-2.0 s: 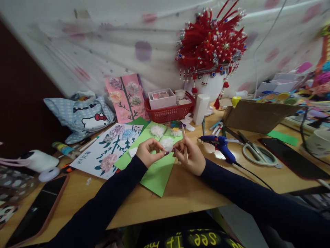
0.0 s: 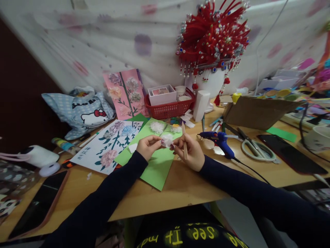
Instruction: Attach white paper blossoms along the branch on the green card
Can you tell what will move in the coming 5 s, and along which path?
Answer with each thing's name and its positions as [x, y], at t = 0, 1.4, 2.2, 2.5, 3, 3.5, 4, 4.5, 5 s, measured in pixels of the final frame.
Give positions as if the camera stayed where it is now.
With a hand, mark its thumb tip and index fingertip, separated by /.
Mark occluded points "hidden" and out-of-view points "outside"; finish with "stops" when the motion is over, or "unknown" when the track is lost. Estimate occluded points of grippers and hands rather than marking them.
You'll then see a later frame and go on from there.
thin white paper petal: [168, 143] [170, 141] [171, 149] [172, 154] [171, 142] [168, 142] [167, 142] hidden hidden
left hand: [165, 142]/[161, 141] [165, 145]/[164, 143] [169, 148]/[169, 145] [170, 152]/[171, 152] [170, 141]/[170, 142] [162, 155]/[160, 143] [164, 159]/[160, 145] [164, 159]/[160, 144] [151, 152]/[149, 151]
right hand: [173, 147]/[182, 147] [176, 144]/[183, 143] [174, 152]/[180, 148] [198, 128]/[185, 141] [185, 135]/[181, 144] [180, 137]/[178, 146] [174, 141]/[178, 149] [182, 134]/[179, 143] [188, 133]/[181, 145]

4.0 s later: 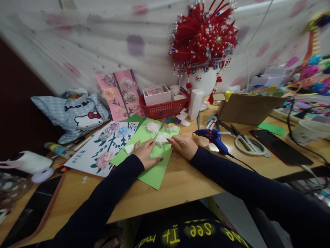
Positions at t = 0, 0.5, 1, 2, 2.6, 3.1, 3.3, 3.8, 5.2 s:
wooden craft stick: [174, 143] [177, 140] [180, 141] [175, 144] [173, 144] [179, 140] [180, 141] [182, 134] [183, 142]
stack of white paper squares: [129, 148] [129, 148] [129, 148] [129, 148] [129, 148] [129, 148] [130, 148] [131, 146] [142, 145]
left hand: [160, 158]/[157, 144] [160, 159]/[157, 144] [148, 152]/[146, 151] [160, 149]/[158, 138] [157, 154]/[155, 140] [158, 155]/[156, 141] [147, 142]/[148, 138] [133, 147]/[130, 147] [144, 149]/[146, 144]
right hand: [169, 140]/[174, 148] [177, 132]/[175, 142] [183, 131]/[177, 143] [171, 142]/[174, 148] [168, 142]/[172, 148] [178, 132]/[175, 141] [180, 132]/[176, 142] [178, 133]/[172, 132] [175, 137]/[171, 142]

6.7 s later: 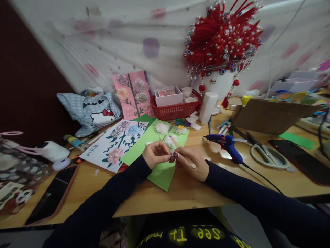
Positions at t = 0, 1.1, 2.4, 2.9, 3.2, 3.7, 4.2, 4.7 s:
thin white paper petal: [173, 154] [173, 150] [173, 152] [173, 151] [172, 151] [173, 150] [172, 150] [170, 147]
left hand: [173, 157]/[165, 153] [170, 151]/[176, 149] [170, 151]/[175, 152] [170, 151]/[173, 151] [169, 150]/[174, 151] [169, 151]/[173, 152] [169, 151]/[172, 152] [162, 146]/[162, 147]
right hand: [176, 154]/[173, 160] [177, 154]/[170, 154] stops

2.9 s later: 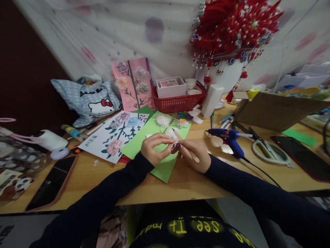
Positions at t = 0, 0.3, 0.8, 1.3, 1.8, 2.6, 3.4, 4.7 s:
left hand: [171, 144]/[175, 144] [171, 143]/[175, 144] [171, 144]/[174, 145] [170, 144]/[173, 145] [163, 138]/[164, 139] [159, 136]/[159, 134] [175, 147]/[172, 142] [176, 152]/[168, 149]

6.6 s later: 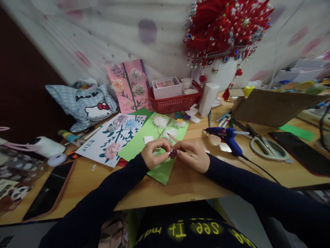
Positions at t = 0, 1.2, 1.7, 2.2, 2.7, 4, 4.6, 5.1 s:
wooden craft stick: [183, 146] [182, 146] [183, 144] [184, 143] [185, 141] [187, 140] [184, 140] [190, 139]
thin white paper petal: [172, 152] [170, 150] [169, 145] [166, 140] [157, 135] [168, 138] [169, 137] hidden
thin white paper petal: hidden hidden hidden [169, 141] [151, 154] stops
thin white paper petal: hidden hidden hidden [171, 146] [162, 157] stops
left hand: [170, 154]/[169, 155] [169, 151]/[167, 146] [169, 140]/[168, 142] [166, 136]/[163, 138] [158, 128]/[155, 131] [158, 141]/[164, 137] [157, 146]/[165, 140] [157, 147]/[165, 140]
right hand: [175, 151]/[173, 156] [174, 151]/[172, 155] [174, 148]/[173, 154] [175, 146]/[174, 153] [187, 139]/[173, 141] [194, 130]/[187, 143] [183, 133]/[181, 143] [198, 126]/[190, 140]

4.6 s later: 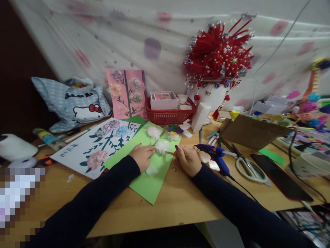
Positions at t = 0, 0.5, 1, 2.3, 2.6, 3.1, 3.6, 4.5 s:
wooden craft stick: [176, 155] [183, 155] [170, 164] [192, 173] [180, 169] [175, 166] [178, 169] [170, 169]
light green card with branch: [147, 162] [147, 162] [147, 162] [139, 165] stops
thin white paper petal: [142, 167] [142, 167] [142, 167] [123, 169] [132, 170] [152, 181] [158, 167] [151, 166]
left hand: [148, 157]/[156, 151] [147, 159]/[157, 152] [135, 142]/[131, 137] [127, 177]/[125, 173] [132, 170]/[129, 170] [151, 175]/[147, 176] [153, 166]/[151, 166] [141, 180]/[142, 159]
right hand: [176, 147]/[173, 157] [192, 143]/[183, 155] [174, 175]/[170, 178] [184, 172]/[178, 174] [171, 167]/[172, 169] [163, 162]/[168, 170] [171, 161]/[173, 174] [162, 165]/[167, 175]

